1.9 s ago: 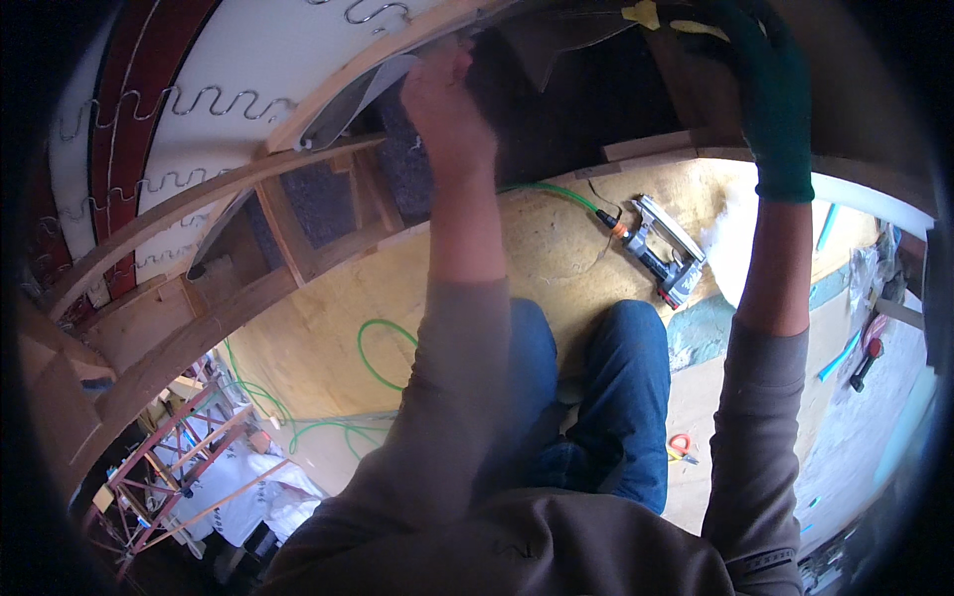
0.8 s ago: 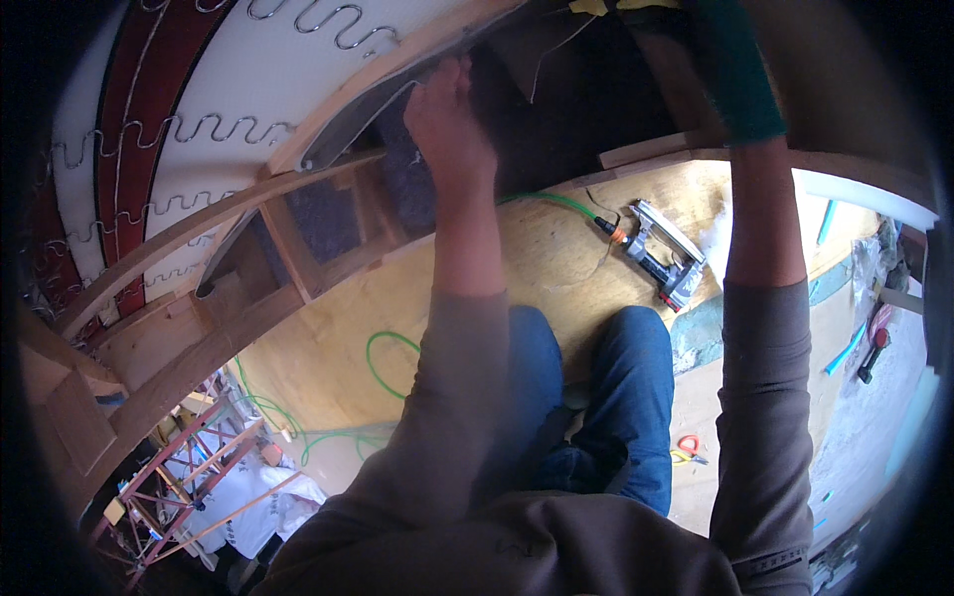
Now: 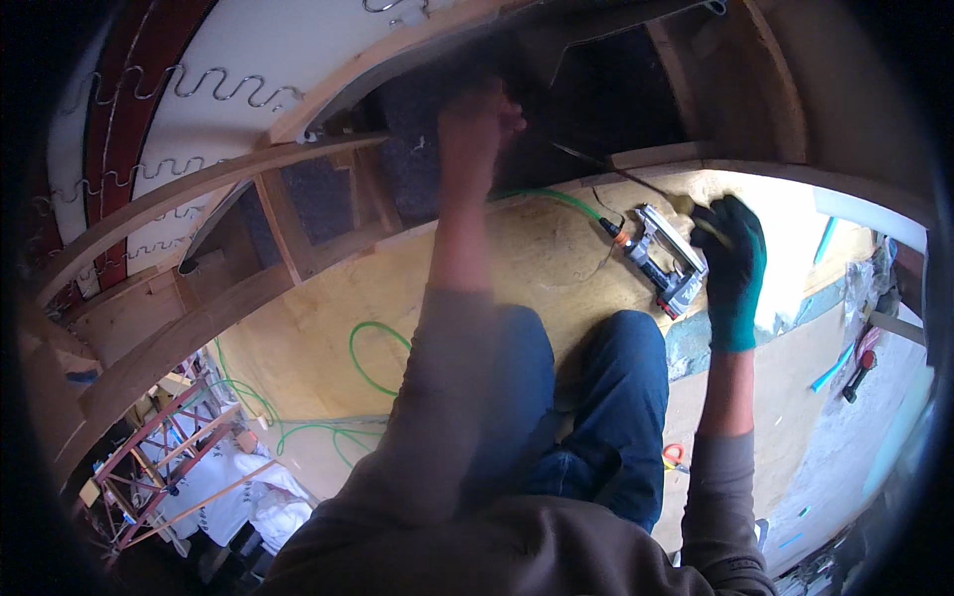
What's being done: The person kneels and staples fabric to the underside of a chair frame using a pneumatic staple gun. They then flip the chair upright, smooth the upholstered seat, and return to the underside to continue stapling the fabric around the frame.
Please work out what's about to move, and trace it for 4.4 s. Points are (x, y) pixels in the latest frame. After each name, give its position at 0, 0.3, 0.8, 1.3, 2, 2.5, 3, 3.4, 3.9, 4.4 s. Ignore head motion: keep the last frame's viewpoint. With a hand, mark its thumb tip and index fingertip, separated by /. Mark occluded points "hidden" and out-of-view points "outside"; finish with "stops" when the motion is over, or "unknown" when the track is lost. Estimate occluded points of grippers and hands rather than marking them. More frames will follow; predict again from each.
yellow-handled screwdriver: (659, 194) (729, 279) (721, 293) (720, 296) (720, 296) (720, 296) hidden hidden hidden hidden
gray upholstery fabric: (514, 40) (519, 29) (522, 27) (523, 30) (544, 39) (548, 38) (549, 37) (551, 29) (548, 43) (546, 35)
left hand: (502, 87)/(508, 93) (509, 39)/(508, 36) (503, 33)/(500, 28) (496, 34)/(504, 31) (504, 83)/(495, 74) (503, 41)/(503, 33) (524, 42)/(519, 32) (520, 34)/(519, 28) (524, 109)/(523, 95) (501, 19)/(490, 2)
right hand: (743, 227)/(727, 200) (757, 318)/(750, 300) (737, 282)/(745, 263) (550, 71)/(542, 48) (560, 78)/(560, 72) (560, 81)/(561, 78) (562, 80)/(562, 74) (572, 75)/(575, 75) (582, 68)/(579, 65) (574, 76)/(573, 73)

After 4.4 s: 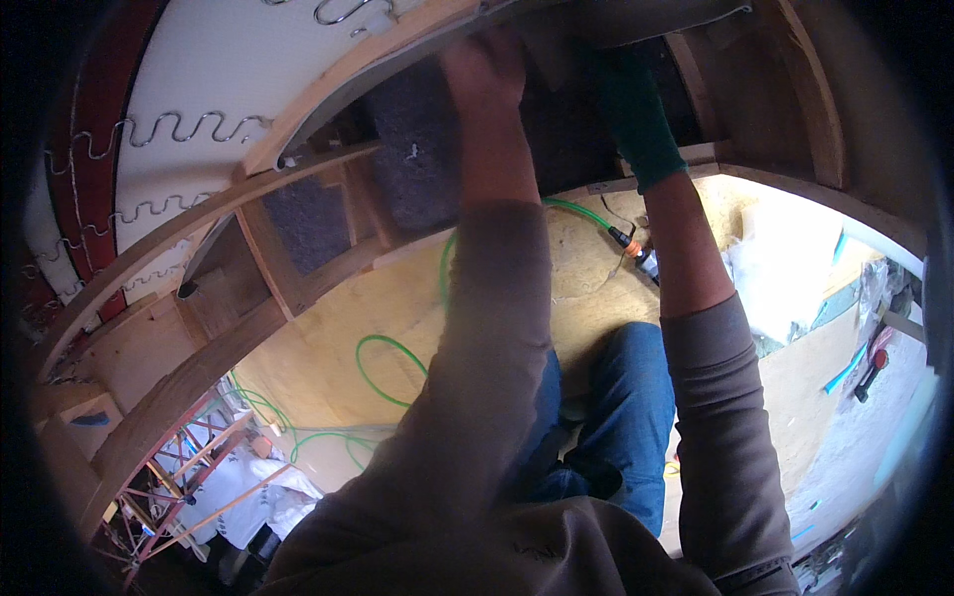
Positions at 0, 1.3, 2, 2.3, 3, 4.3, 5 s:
gray upholstery fabric: (543, 27) (544, 33) (540, 34) (538, 34) (537, 30) (507, 28) (519, 7)
left hand: (490, 13)/outside (484, 9)/outside (481, 9)/outside (482, 7)/outside (481, 19)/outside outside outside
right hand: (575, 71)/(574, 68) (568, 91)/(573, 94) (568, 90)/(570, 85) (567, 80)/(564, 67) (558, 96)/(562, 67) (645, 120)/(654, 96) (650, 120)/(658, 99)

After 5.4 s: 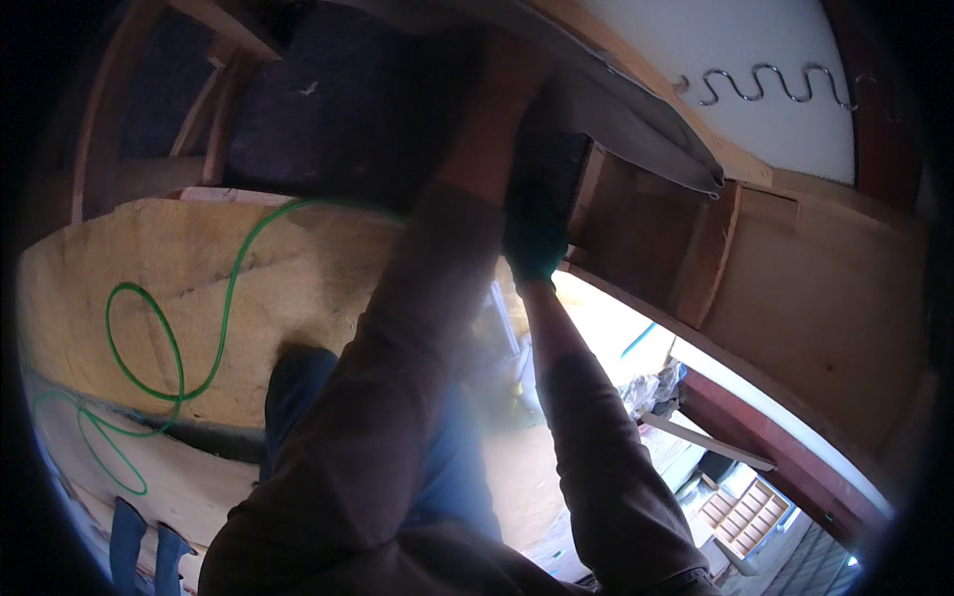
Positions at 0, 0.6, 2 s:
left hand: (552, 26)/outside (558, 55)/(554, 43) (564, 40)/(533, 7)
right hand: (524, 202)/(542, 191) (524, 205)/(540, 197) (529, 218)/(544, 216)

